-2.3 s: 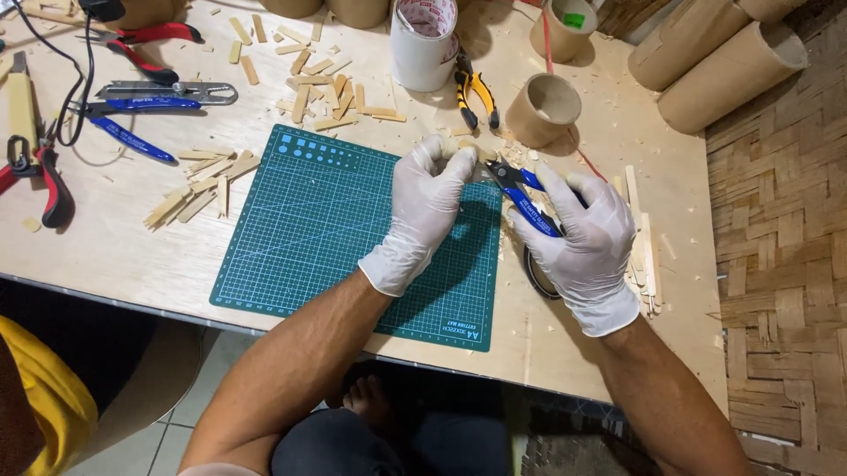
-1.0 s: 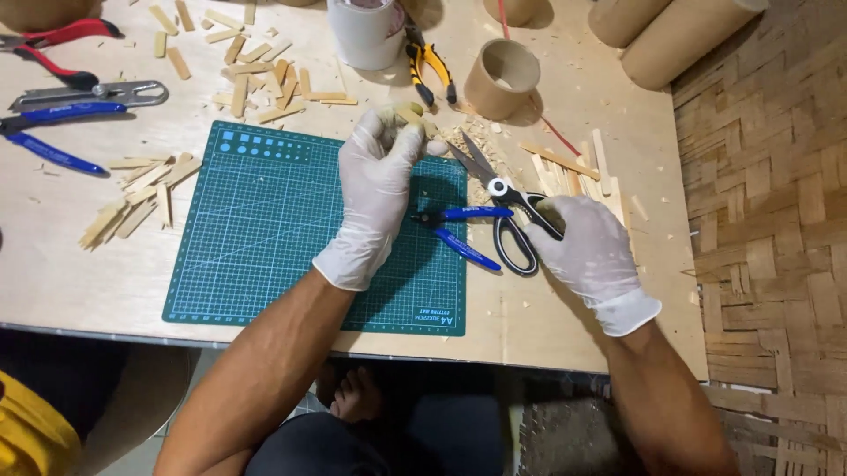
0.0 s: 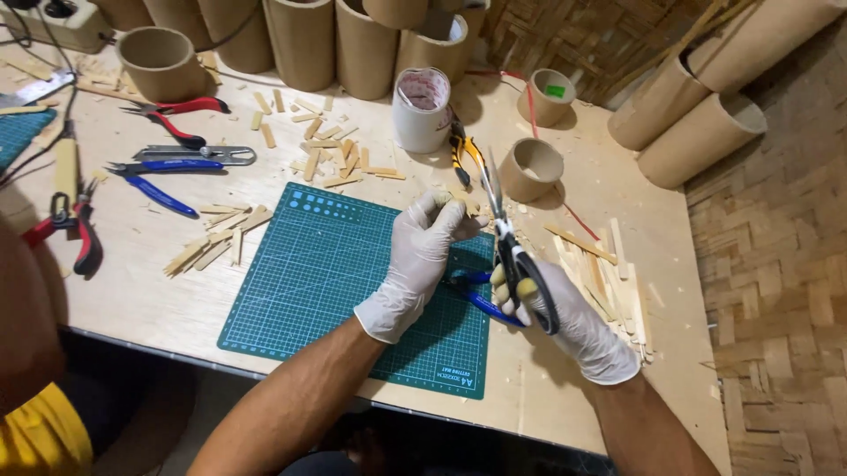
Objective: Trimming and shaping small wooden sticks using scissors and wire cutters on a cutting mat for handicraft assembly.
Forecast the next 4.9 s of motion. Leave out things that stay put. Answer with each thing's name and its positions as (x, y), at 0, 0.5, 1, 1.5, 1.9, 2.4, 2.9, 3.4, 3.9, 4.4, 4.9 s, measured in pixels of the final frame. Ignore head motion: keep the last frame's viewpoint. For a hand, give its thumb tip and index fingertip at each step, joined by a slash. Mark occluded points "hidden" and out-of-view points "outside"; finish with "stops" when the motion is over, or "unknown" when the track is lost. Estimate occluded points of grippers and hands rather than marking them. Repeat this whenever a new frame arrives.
black and white scissors: (508, 241) (500, 258) (496, 256) (489, 253) (492, 256) (489, 253) stops
left hand: (463, 203)/(464, 208) (462, 205)/(462, 211) (468, 207)/(470, 215) (468, 207)/(469, 220) (470, 209)/(470, 221) (469, 211)/(469, 221) (468, 212)/(468, 219) (464, 211)/(464, 213) (462, 211)/(462, 212) (477, 215)/(477, 223) (481, 211)/(481, 224)
right hand: (515, 280)/(485, 281) (509, 314)/(483, 302) (503, 325)/(482, 317) (477, 309)/(480, 310) (478, 311)/(480, 308) (468, 313)/(478, 308) (469, 300)/(490, 309) (470, 294)/(487, 309) (469, 291)/(486, 305) (471, 294)/(498, 293) (469, 287)/(500, 296)

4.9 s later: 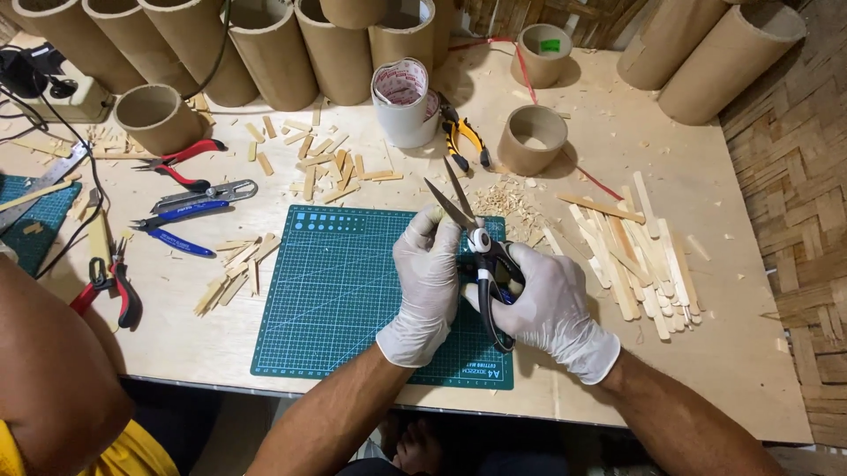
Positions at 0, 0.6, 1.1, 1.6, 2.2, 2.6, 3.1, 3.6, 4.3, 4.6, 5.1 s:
black and white scissors: (482, 247) (492, 240) (489, 246) (501, 250) (506, 251) (508, 252) (513, 248) (513, 249) (513, 251) (512, 252) (506, 251)
short wooden stick piece: (448, 203) (457, 195) (454, 197) (467, 196) (477, 216) stops
left hand: (469, 206)/(472, 219) (470, 207)/(471, 215) (464, 208)/(467, 220) (478, 208)/(480, 219) (493, 215)/(491, 230) (491, 218)/(490, 230) (491, 213)/(493, 224) (489, 221)/(488, 231) stops
right hand: (475, 283)/(508, 288) (485, 298)/(492, 276) (474, 299)/(484, 273) (511, 288)/(515, 302) (504, 294)/(525, 302) (507, 292)/(523, 300) (511, 291)/(518, 301) (523, 284)/(517, 294) (514, 286)/(530, 309) (515, 289)/(534, 307) (511, 293)/(534, 301)

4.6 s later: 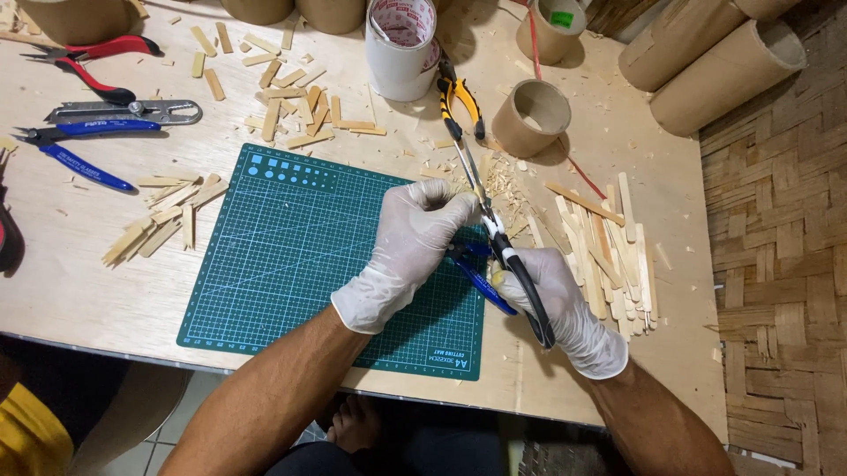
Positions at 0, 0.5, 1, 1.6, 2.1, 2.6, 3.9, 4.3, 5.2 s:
black and white scissors: (498, 235) (494, 235) (494, 234) (496, 232) (489, 227) (518, 239) (512, 227) stops
short wooden stick piece: (474, 196) (471, 195) (471, 194) (477, 201) (476, 196) (453, 161) (495, 196) (494, 200) (488, 200)
left hand: (482, 203)/(480, 212) (479, 201)/(479, 210) (480, 202)/(480, 208) (486, 207)/(483, 215) (483, 205)/(483, 212) (459, 177)/(457, 180) (499, 198)/(489, 196) (491, 201)/(480, 203) (483, 198)/(473, 200)
right hand: (493, 274)/(509, 295) (489, 279)/(512, 291) (486, 280)/(507, 293) (494, 270)/(487, 281) (479, 281)/(489, 280) (546, 292)/(554, 250) (510, 202)/(525, 192) (504, 204)/(516, 199) (512, 209)/(513, 206)

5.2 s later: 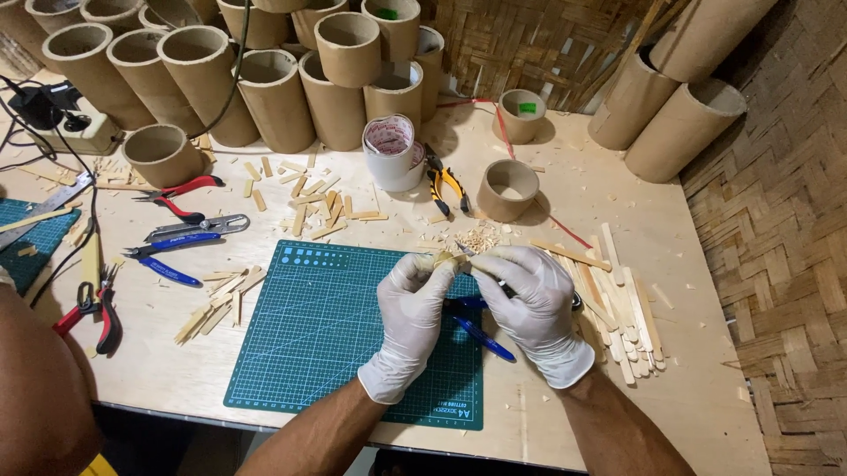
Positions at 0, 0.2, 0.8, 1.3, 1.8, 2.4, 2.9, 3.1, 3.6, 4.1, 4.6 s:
black and white scissors: (507, 286) (507, 286) (507, 286) (507, 286) (507, 286) (507, 286) (507, 286) (507, 286) (507, 286) (500, 281) (531, 244)
left hand: (458, 258)/(451, 260) (455, 255)/(448, 259) (475, 270)/(469, 264) (460, 259)/(458, 257) (462, 277)/(457, 283) (136, 314)/(159, 311) (274, 253)/(268, 232) (281, 230)/(285, 226) (302, 196)/(291, 202) (257, 177)/(262, 180) (304, 187)/(303, 182)
right hand: (475, 264)/(473, 261) (477, 260)/(481, 254) (489, 252)/(491, 259) (467, 263)/(469, 252) (476, 265)/(476, 256) (523, 297)/(523, 282) (517, 316)/(518, 307) (531, 339)/(528, 309) (541, 323)/(533, 283) (508, 327)/(520, 291) (550, 294)/(544, 255)

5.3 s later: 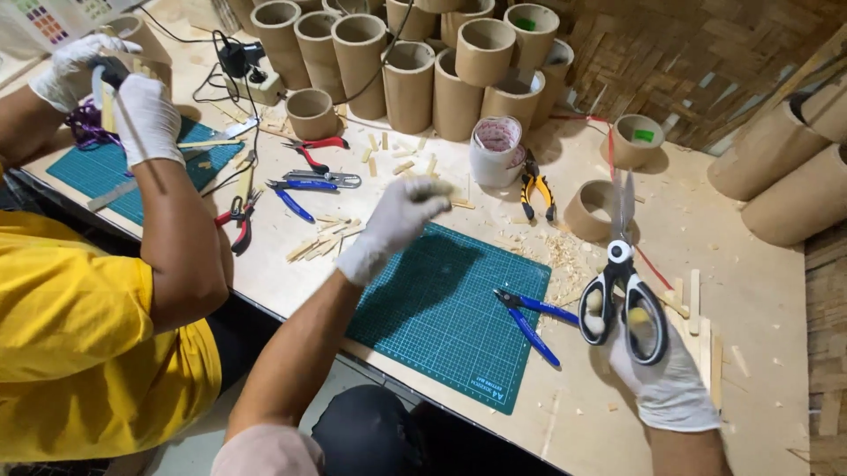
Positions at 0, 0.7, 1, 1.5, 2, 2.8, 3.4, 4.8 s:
black and white scissors: (619, 260) (562, 288) (587, 276) (573, 270) (539, 305) (534, 310) (536, 310) (529, 309)
short wooden stick piece: (447, 194) (507, 257) (536, 287) (516, 261) (505, 257) (496, 260) (493, 256) (504, 260)
left hand: (449, 204)/(458, 190) (519, 314)/(533, 309) (536, 306)/(546, 279) (511, 256)/(513, 256) (499, 251)/(496, 261) stops
right hand: (603, 302)/(598, 265) (530, 325)/(557, 285) (544, 311)/(571, 278) (556, 299)/(549, 276) (523, 348)/(513, 311) (507, 354)/(506, 306) (506, 358)/(506, 310) (509, 344)/(511, 313)

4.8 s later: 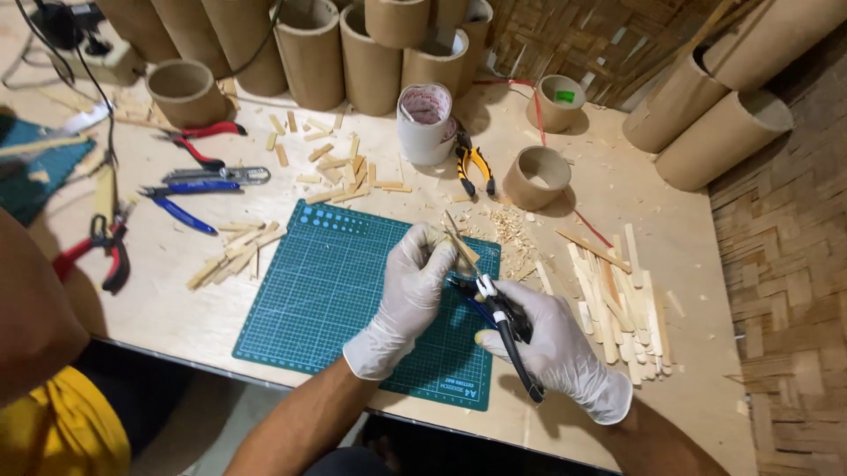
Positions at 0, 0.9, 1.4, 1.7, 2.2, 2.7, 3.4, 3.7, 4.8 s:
black and white scissors: (490, 294) (485, 291) (489, 291) (502, 292) (499, 312) (501, 306) (500, 300) stops
short wooden stick piece: (462, 247) (464, 250) (460, 245) (420, 226) (435, 231) (445, 233) (452, 244) (456, 246) (459, 248)
left hand: (455, 244)/(453, 257) (457, 240)/(456, 256) (456, 238)/(450, 252) (412, 225)/(409, 234) (435, 223)/(421, 216) (442, 230)/(429, 208) (449, 236)/(447, 213) (454, 236)/(452, 216) (457, 249)/(466, 240)
right hand: (479, 338)/(475, 302) (473, 332)/(478, 300) (480, 340)/(477, 283) (509, 343)/(472, 298) (522, 351)/(474, 336) (517, 345)/(472, 325) (515, 329)/(473, 322) stops

